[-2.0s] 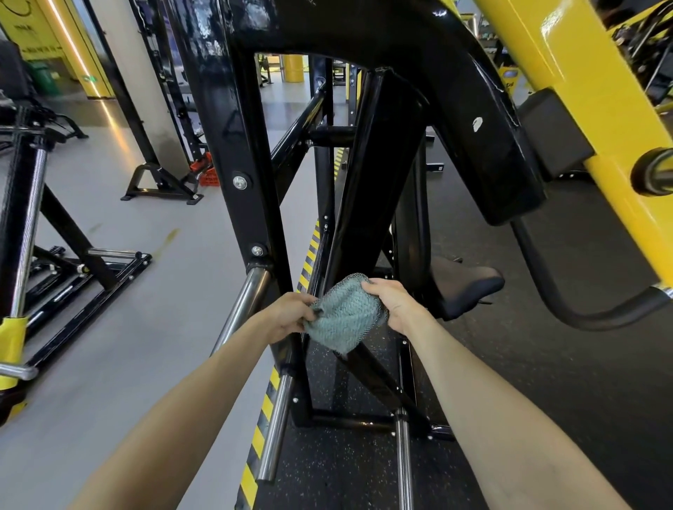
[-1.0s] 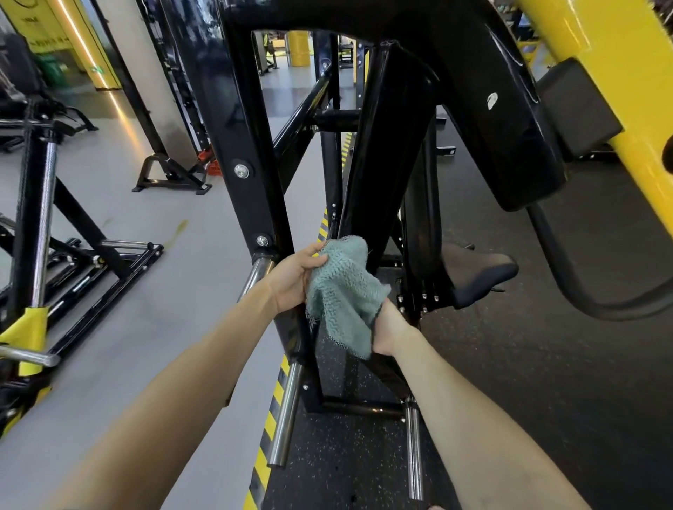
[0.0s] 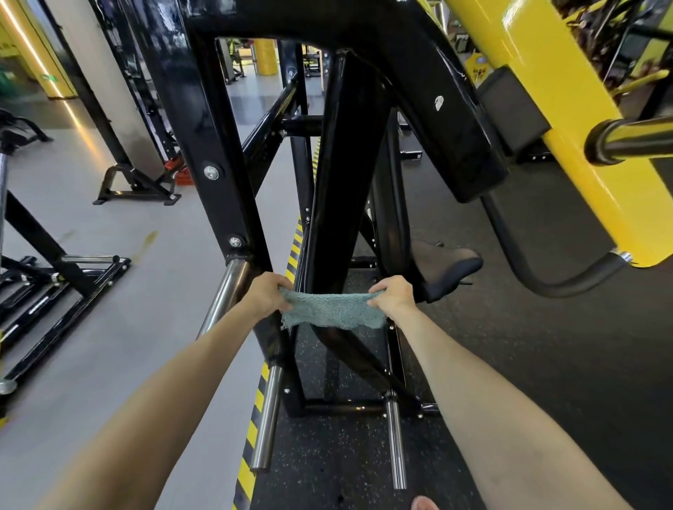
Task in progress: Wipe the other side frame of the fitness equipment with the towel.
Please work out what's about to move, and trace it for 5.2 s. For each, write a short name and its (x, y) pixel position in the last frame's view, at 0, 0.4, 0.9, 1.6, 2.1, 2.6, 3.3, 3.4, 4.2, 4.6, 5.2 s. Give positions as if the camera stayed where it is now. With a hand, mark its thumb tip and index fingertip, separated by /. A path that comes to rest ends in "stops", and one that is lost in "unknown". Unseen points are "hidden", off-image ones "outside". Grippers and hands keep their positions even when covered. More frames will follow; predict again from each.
small gray-green towel: (332, 310) (334, 293) (342, 315) (345, 301) (336, 296) (336, 296) (337, 294) (345, 294) (350, 297) (346, 315) (341, 316)
left hand: (291, 310)/(291, 293) (292, 265)/(295, 278) (355, 264)/(359, 289) (326, 297)/(324, 281) (306, 302)/(323, 273) (308, 288)/(315, 287) (317, 288)/(317, 292) (327, 287)/(324, 301) (313, 302)/(329, 284) (299, 328)/(315, 316) (343, 294)/(349, 294)
right hand: (369, 304)/(372, 293) (373, 267)/(388, 286) (347, 274)/(339, 286) (359, 291)/(351, 281) (364, 300)/(343, 272) (369, 304)/(356, 296) (357, 293)/(348, 290) (354, 292)/(351, 290) (379, 275)/(370, 279) (372, 271)/(361, 278) (379, 291)/(373, 296)

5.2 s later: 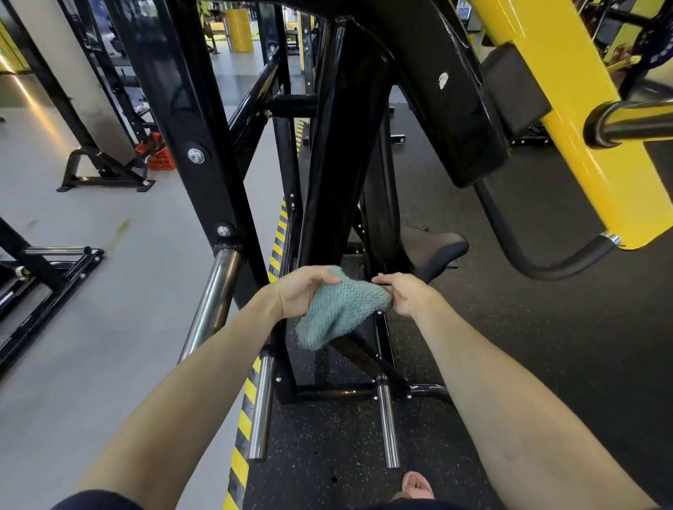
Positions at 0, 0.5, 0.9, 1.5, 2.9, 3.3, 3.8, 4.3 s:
small gray-green towel: (339, 306) (333, 296) (334, 300) (337, 283) (339, 276) (340, 259) (331, 158) (346, 233)
left hand: (342, 284)/(347, 284) (324, 272)/(329, 272) (323, 309)/(316, 273) (319, 264)/(328, 270) (342, 267)/(352, 266) (340, 250)/(347, 251) (327, 177)/(336, 151) (331, 249)/(352, 236)
right hand: (376, 279)/(369, 284) (353, 263)/(338, 276) (346, 301)/(346, 275) (354, 262)/(350, 266) (352, 281)/(339, 267) (340, 257)/(351, 242) (361, 197)/(357, 180) (373, 213)/(357, 218)

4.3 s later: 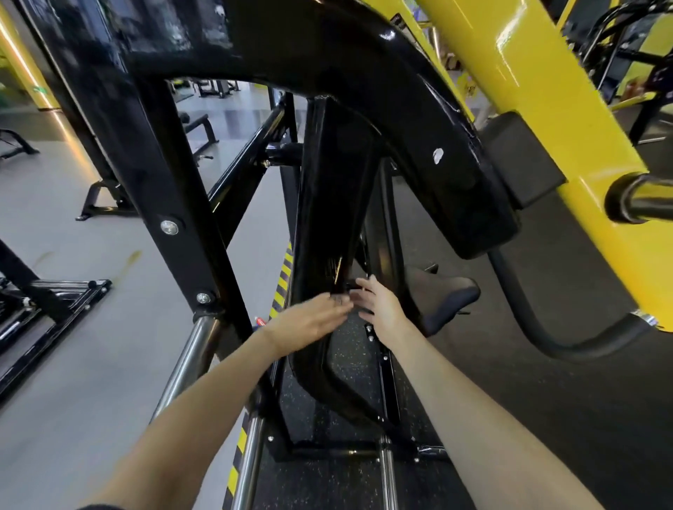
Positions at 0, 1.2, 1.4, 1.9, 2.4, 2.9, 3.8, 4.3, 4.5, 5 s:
small gray-green towel: (338, 301) (324, 227) (319, 230) (318, 217) (307, 218) (305, 292) (303, 339) (307, 330) (307, 362) (334, 340)
left hand: (321, 318)/(344, 304) (325, 238)/(329, 214) (329, 239)/(306, 210) (329, 228)/(305, 200) (314, 228)/(291, 200) (314, 299)/(290, 283) (310, 342)/(287, 335) (309, 336)/(297, 324) (306, 365)/(300, 357) (316, 350)/(340, 336)
right hand: (368, 279)/(351, 282) (371, 255)/(341, 265) (361, 253)/(336, 267) (352, 275)/(334, 282) (351, 273)/(348, 277) (337, 309)/(328, 316) (327, 324)/(310, 330) (323, 341)/(310, 332) (325, 343)/(314, 326) (310, 391)/(312, 349)

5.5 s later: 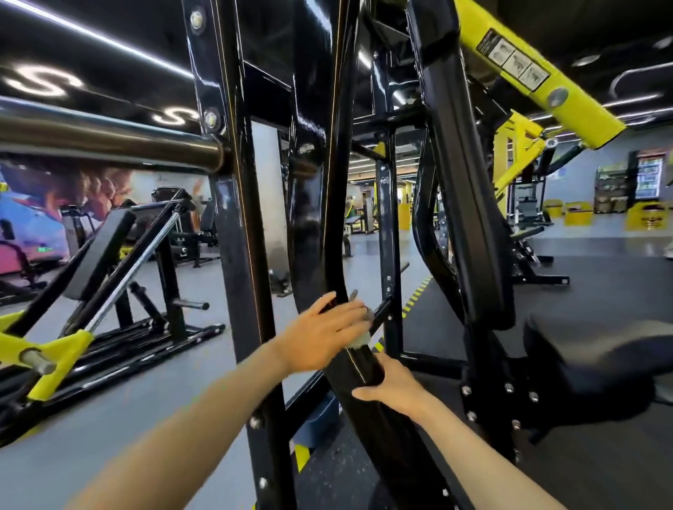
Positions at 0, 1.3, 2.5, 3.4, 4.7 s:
small gray-green towel: (359, 330) outside (436, 470) (435, 478) (383, 413)
left hand: (329, 340)/(364, 326) outside/(438, 500) (429, 483)/(417, 464) (400, 493)/(425, 477) (363, 435)/(389, 412)
right hand: (351, 393)/(357, 365) outside outside outside/(454, 509) outside/(445, 476)

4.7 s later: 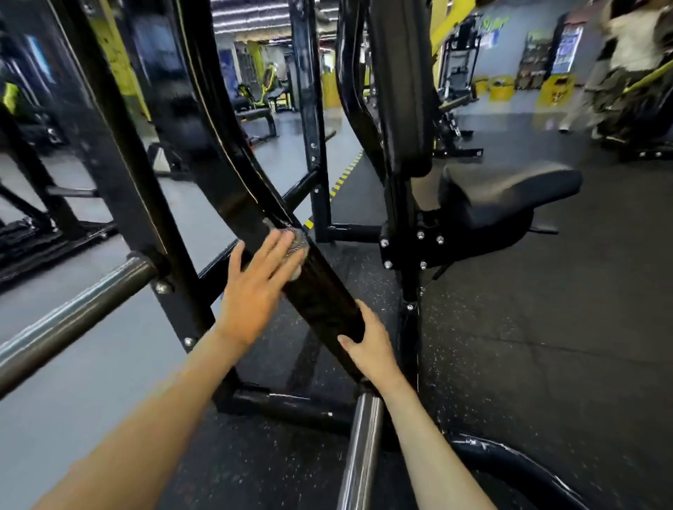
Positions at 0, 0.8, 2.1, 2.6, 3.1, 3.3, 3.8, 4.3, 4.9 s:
small gray-green towel: (291, 249) (276, 252) (351, 330) (316, 292) (251, 251) (302, 321) (332, 357) (364, 378) (342, 337)
left hand: (272, 272)/(297, 247) (291, 269)/(259, 240) (321, 345)/(357, 326) (304, 312)/(316, 279) (262, 258)/(232, 242) (307, 323)/(301, 308) (337, 356)/(330, 349) (357, 371)/(358, 369) (343, 370)/(343, 321)
right hand: (341, 338)/(356, 300) (344, 326)/(357, 297) (376, 304)/(359, 308) (367, 309)/(361, 296) (365, 315)/(359, 299) (362, 308)/(358, 300) (374, 328)/(368, 332) (384, 329)/(377, 321) (383, 337)/(374, 338)

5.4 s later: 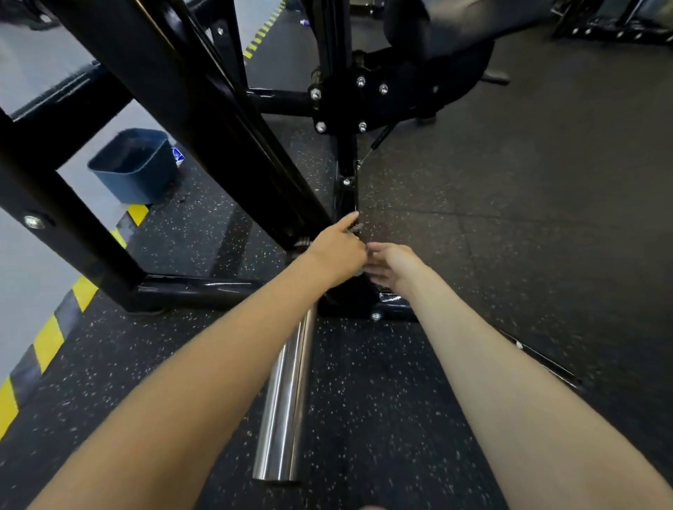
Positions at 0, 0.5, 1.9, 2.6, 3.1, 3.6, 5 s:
small gray-green towel: (355, 238) (383, 279) (336, 292) (221, 279) (73, 215) hidden hidden
left hand: (349, 257)/(352, 256) (379, 301)/(384, 290) (338, 300)/(335, 286) (223, 283)/(224, 275) (49, 210)/outside unknown
right hand: (379, 259)/(364, 248) (406, 312)/(402, 289) (368, 280)/(347, 248) (367, 255)/(368, 243) (114, 237)/(137, 232) unknown

